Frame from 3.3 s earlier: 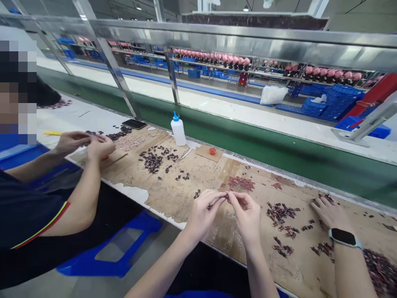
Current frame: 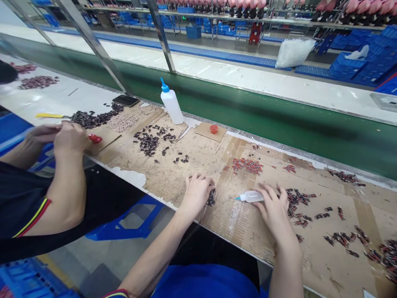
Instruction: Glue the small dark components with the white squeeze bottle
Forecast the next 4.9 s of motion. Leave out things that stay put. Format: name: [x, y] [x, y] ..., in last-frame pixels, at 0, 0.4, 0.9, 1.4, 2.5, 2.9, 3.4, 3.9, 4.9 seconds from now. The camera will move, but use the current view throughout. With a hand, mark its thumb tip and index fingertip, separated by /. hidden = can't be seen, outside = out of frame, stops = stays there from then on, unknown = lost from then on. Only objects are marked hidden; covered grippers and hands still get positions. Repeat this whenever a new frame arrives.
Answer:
small white squeeze bottle with teal nozzle: [252, 196] [279, 205] [262, 198] [251, 193] [249, 193] [257, 194] stops
small dark component: hidden hidden [227, 192] [227, 192] [227, 192] [225, 191] [221, 185] [223, 189] [229, 202]
tiny red piece: hidden hidden hidden hidden hidden hidden hidden [228, 189] [230, 203]
left hand: [212, 186]/[213, 188] [217, 187]/[223, 189] [225, 192]/[229, 192] [224, 193]/[227, 189] [223, 193]/[226, 190] [221, 191]/[228, 191] [215, 186]/[222, 185] [219, 189]/[224, 186] [228, 201]/[233, 202]
right hand: [255, 196]/[253, 189] [278, 208]/[278, 200] [262, 194]/[259, 199] [246, 190]/[243, 195] [246, 190]/[243, 194] [256, 190]/[275, 189] [237, 174]/[235, 175] [230, 192]/[226, 193] [235, 203]/[228, 208]

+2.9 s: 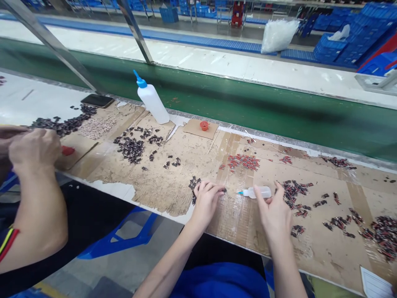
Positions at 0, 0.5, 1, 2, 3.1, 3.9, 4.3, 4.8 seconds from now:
small white squeeze bottle with teal nozzle: [257, 192] [261, 193] [261, 193] [261, 193] [261, 193] [271, 200] [277, 200] [257, 202]
small dark component: [224, 190] [219, 186] [222, 191] [229, 206] hidden hidden hidden hidden
tiny red piece: hidden hidden [227, 192] [231, 207] hidden hidden hidden hidden
left hand: [220, 191]/[226, 190] [212, 187]/[220, 185] [218, 192]/[223, 188] [228, 205]/[233, 205] [238, 205]/[243, 194] [217, 195]/[229, 197] [229, 196]/[232, 198] [226, 198]/[229, 191]
right hand: [256, 187]/[274, 182] [234, 171]/[232, 172] [230, 196]/[226, 197] [236, 207]/[229, 212] [251, 204]/[249, 203] [264, 202]/[267, 195] [275, 194]/[272, 194] [250, 196]/[249, 201]

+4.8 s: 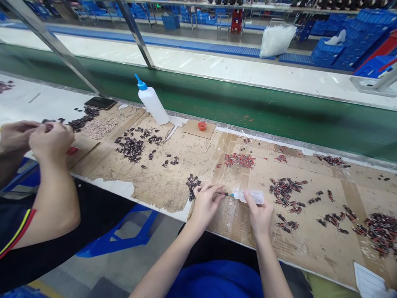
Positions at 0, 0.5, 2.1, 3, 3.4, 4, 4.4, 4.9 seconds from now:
small white squeeze bottle with teal nozzle: [250, 196] [248, 195] [257, 191] stops
small dark component: [226, 194] [226, 194] [207, 186] [217, 185] [225, 192] [227, 200] [228, 199] [232, 195]
tiny red piece: hidden hidden hidden [219, 181] [226, 190] [227, 199] [229, 198] [234, 195]
left hand: [222, 195]/[225, 188] [223, 195]/[225, 189] [200, 187]/[208, 186] [213, 189]/[217, 188] [221, 194]/[226, 194] [223, 203]/[228, 201] [225, 202]/[227, 199] [228, 197]/[228, 197]

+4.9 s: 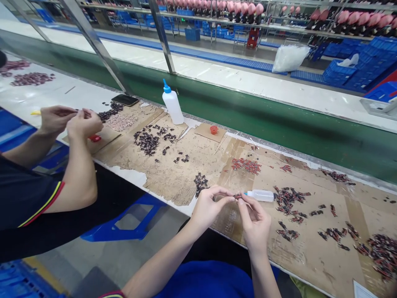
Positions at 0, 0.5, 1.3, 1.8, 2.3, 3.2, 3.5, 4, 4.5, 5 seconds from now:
small white squeeze bottle with teal nozzle: [261, 195] [261, 195] [261, 198] [250, 192] [247, 191] [251, 192] [257, 194] stops
small dark component: hidden hidden [225, 190] [226, 191] [226, 191] [226, 190] [222, 189] [210, 182] [215, 183] [218, 189]
left hand: [233, 198]/[233, 198] [201, 175]/[206, 173] [223, 192]/[228, 190] [222, 191]/[225, 192] [222, 191]/[225, 192] [221, 190]/[225, 193] [217, 189]/[224, 191] [205, 183]/[212, 182] [210, 185]/[215, 185] [215, 190]/[219, 191]
right hand: [239, 200]/[237, 196] [267, 194]/[271, 187] [262, 194]/[259, 192] [248, 188]/[246, 196] [246, 188]/[243, 195] [250, 189]/[247, 197] [262, 185]/[278, 187] [226, 170]/[224, 171] [218, 183]/[215, 181] [220, 189]/[217, 187]

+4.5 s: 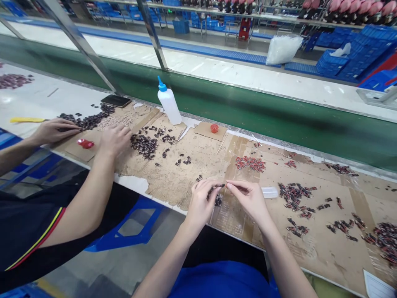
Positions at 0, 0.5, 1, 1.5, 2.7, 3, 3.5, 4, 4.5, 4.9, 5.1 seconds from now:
small white squeeze bottle with teal nozzle: [267, 193] [267, 193] [267, 193] [267, 193] [279, 202] [282, 205] [263, 200] [261, 199] [261, 200] [268, 199] [265, 194]
small dark component: [222, 185] [227, 191] [232, 194] [234, 199] hidden hidden hidden hidden hidden hidden hidden
small dark component: hidden hidden hidden hidden hidden [237, 196] [237, 198] [237, 197] [237, 198] [236, 196] [228, 192]
tiny red piece: [226, 183] [229, 191] [233, 193] [235, 198] hidden hidden hidden hidden hidden hidden hidden
left hand: [218, 187]/[222, 186] [224, 193]/[228, 193] [228, 196]/[231, 195] [231, 201]/[234, 200] [238, 198]/[240, 202] [236, 198]/[238, 195] [234, 198]/[238, 197] [235, 198]/[237, 198] [234, 198]/[237, 198] [232, 198]/[238, 198] [224, 192]/[231, 194]
right hand: [226, 185]/[223, 183] [230, 192]/[225, 190] [234, 195]/[229, 194] [237, 203]/[234, 196] [274, 203]/[274, 196] [279, 201]/[277, 202] [258, 195]/[256, 202] [258, 195]/[256, 200] [257, 196]/[255, 200] [264, 195]/[265, 193] [265, 183]/[273, 179]

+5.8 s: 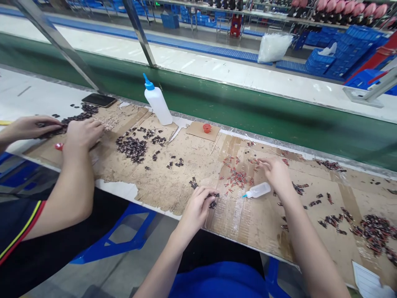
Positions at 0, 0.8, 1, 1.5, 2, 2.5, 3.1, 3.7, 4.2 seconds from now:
small white squeeze bottle with teal nozzle: [258, 190] [258, 190] [258, 190] [258, 190] [258, 190] [258, 190] [256, 191] [264, 200] [261, 206]
small dark component: [216, 195] [220, 196] [222, 198] [227, 198] [232, 203] [239, 208] hidden hidden hidden
tiny red piece: hidden hidden hidden [230, 196] [234, 202] [240, 207] hidden hidden hidden
left hand: [212, 196]/[219, 195] [215, 199]/[220, 197] [218, 198]/[223, 197] [224, 200]/[229, 199] [229, 205]/[233, 203] [239, 211]/[242, 209] [206, 190]/[209, 193] [222, 206]/[227, 210] [225, 209]/[228, 207]
right hand: [258, 165]/[253, 161] [261, 165]/[259, 165] [262, 165]/[259, 166] [233, 200]/[229, 197] [234, 205]/[231, 203] [242, 212]/[239, 208] [264, 185]/[274, 185] [266, 195]/[262, 197] [256, 200]/[256, 207]

